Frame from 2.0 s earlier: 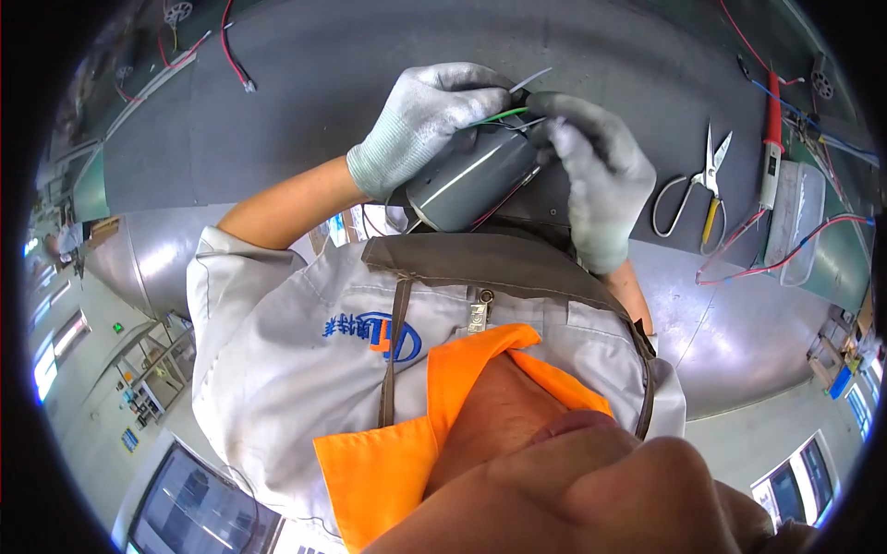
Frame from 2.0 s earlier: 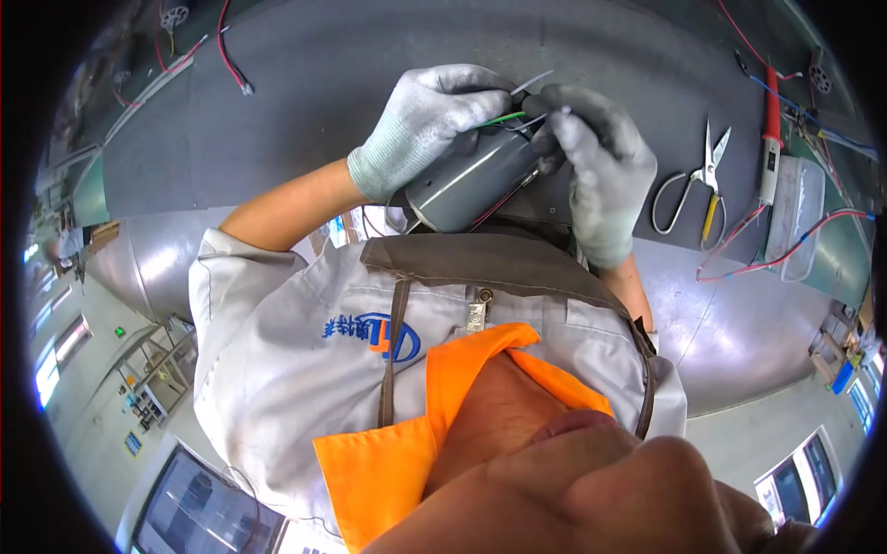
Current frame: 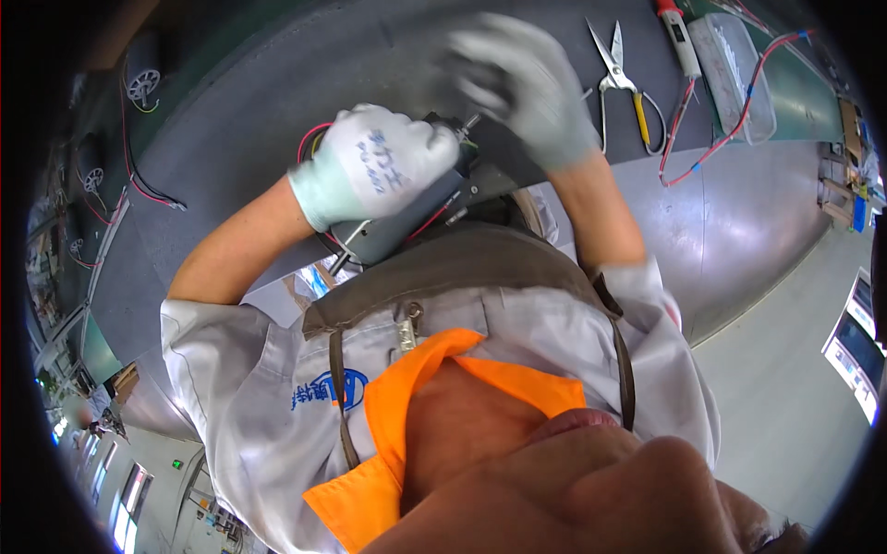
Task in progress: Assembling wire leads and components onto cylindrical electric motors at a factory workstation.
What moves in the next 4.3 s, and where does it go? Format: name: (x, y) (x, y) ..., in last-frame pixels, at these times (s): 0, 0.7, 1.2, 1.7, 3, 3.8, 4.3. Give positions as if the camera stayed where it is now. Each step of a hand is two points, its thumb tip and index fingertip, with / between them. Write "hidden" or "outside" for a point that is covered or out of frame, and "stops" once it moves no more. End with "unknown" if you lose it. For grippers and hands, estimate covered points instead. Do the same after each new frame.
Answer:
gray cylindrical motor with wire leads: (405, 211) (417, 185) (427, 185) outside stops
scissors with yellow handle: (618, 80) (603, 136) (515, 135) (579, 86) (574, 74) stops
red and white test probe: (676, 30) (676, 30) (676, 30) (676, 30) (676, 30) (676, 30) outside
blue test cable with black clips: outside outside outside outside (697, 103) (641, 60) (617, 56)
white zip tie: (468, 125) (475, 47) (445, 67) hidden hidden hidden hidden
left hand: (407, 171)/(427, 138) (488, 64)/(485, 82) (425, 11)/(462, 35) (306, 246)/(308, 151) (378, 63)/(414, 58) (389, 59)/(424, 51) (363, 69)/(392, 55)
right hand: (457, 78)/(450, 62) (614, 180)/(622, 134) (523, 181)/(527, 115) (543, 129)/(550, 117) (490, 107)/(473, 65) (450, 92)/(434, 29) (655, 9)/outside

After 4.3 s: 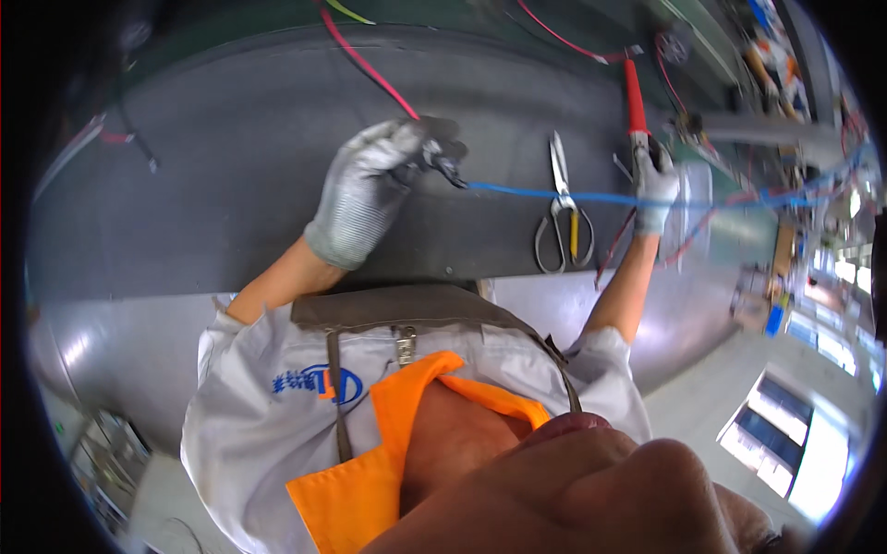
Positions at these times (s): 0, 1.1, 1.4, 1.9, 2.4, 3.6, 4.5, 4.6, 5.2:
gray cylindrical motor with wire leads: hidden outside outside outside (365, 104) (341, 151) (397, 221) (386, 224) (385, 217)
red and white test probe: (638, 127) (656, 148) stops
blue test cable with black clips: (610, 198) (645, 173) (702, 101) (702, 101) (702, 101) hidden hidden hidden hidden
white zip tie: hidden (630, 177) (630, 177) (630, 177) (630, 177) hidden (450, 219) (430, 197) (423, 133)
left hand: (412, 131)/(438, 128) (424, 113)/(446, 124) (176, 131)/(135, 132) outside (342, 110)/(350, 114) (333, 77)/(324, 82) (391, 150)/(352, 179) (386, 146)/(348, 183) (406, 130)/(402, 128)
right hand: (642, 144)/(649, 135) (516, 202)/(498, 152) (549, 113)/(549, 98) outside (412, 193)/(410, 115) (615, 162)/(620, 149) (486, 197)/(461, 168) (446, 194)/(442, 169) (452, 151)/(451, 126)

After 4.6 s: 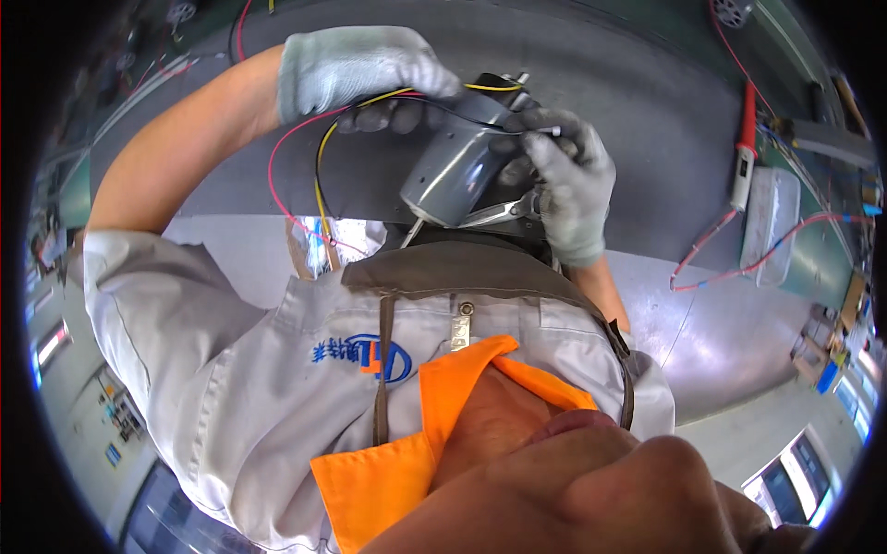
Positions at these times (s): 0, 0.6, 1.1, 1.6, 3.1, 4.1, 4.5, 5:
gray cylindrical motor with wire leads: (462, 155) (462, 153) (475, 157) (484, 163) (484, 175) (487, 154) (516, 11) outside
scissors with yellow handle: (520, 209) (520, 209) (520, 209) (520, 209) (581, 234) (664, 178) stops
white zip tie: (510, 133) (507, 68) (531, 70) (545, 91) (576, 88) hidden hidden hidden
left hand: (470, 80)/(429, 116) (493, 73)/(490, 73) (510, 86)/(512, 80) (507, 101)/(518, 76) (579, 93)/(569, 100) (336, 214)/(389, 148) (522, 16)/outside (403, 51)/(407, 57)
right hand: (529, 141)/(527, 117) (538, 99)/(539, 76) (543, 80)/(536, 48) (577, 103)/(574, 100) (616, 262)/(613, 223) (625, 194)/(644, 163) (538, 13)/(529, 24) (804, 169)/(816, 176)

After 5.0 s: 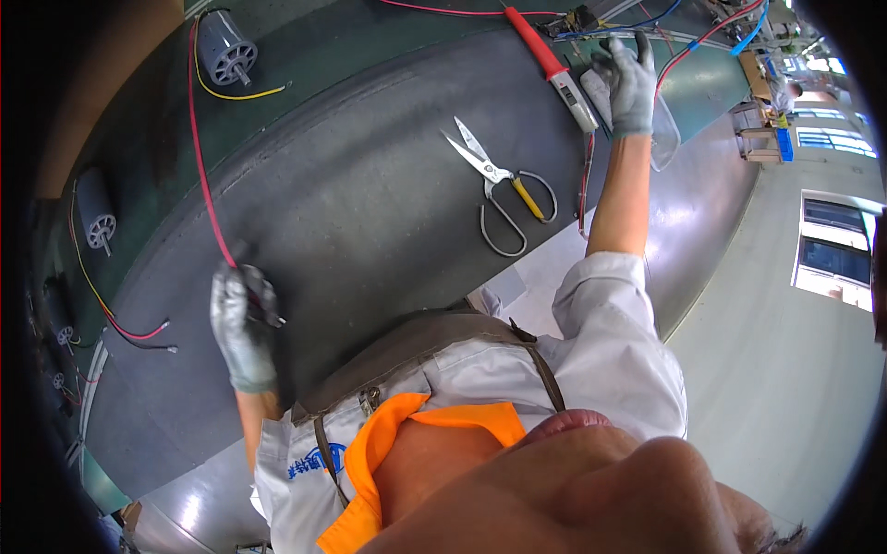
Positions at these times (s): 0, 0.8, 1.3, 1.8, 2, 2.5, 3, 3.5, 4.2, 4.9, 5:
gray cylindrical motor with wire leads: hidden hidden hidden hidden hidden hidden hidden (236, 54) (236, 54) (236, 54) (248, 27)
red and white test probe: (554, 72) (554, 72) (554, 72) (554, 72) (554, 72) (554, 72) (554, 72) (437, 68) (415, 56) (515, 71) (515, 71)
blue test cable with black clips: (638, 24) (593, 141) (552, 127) (509, 190) (486, 191) (484, 201) (505, 176) (431, 213) (393, 163) (374, 46) (374, 46)
left hand: (235, 276)/(241, 273) (259, 296)/(281, 267) (282, 257)/(303, 237) (295, 245)/(315, 221) (301, 243)/(320, 221) (309, 244)/(329, 223) (317, 239)/(355, 226) (280, 250)/(311, 228) (269, 246)/(293, 220) (158, 340)/(130, 357) (181, 261)/(145, 252)
right hand: (610, 40)/(628, 30) (465, 79)/(447, 54) (415, 223)/(406, 206) (384, 258)/(363, 228) (374, 257)/(352, 211) (382, 256)/(358, 207) (373, 245)/(355, 190) (470, 82)/(468, 56) (468, 72)/(453, 42) (358, 81)/(366, 51) (301, 16)/outside

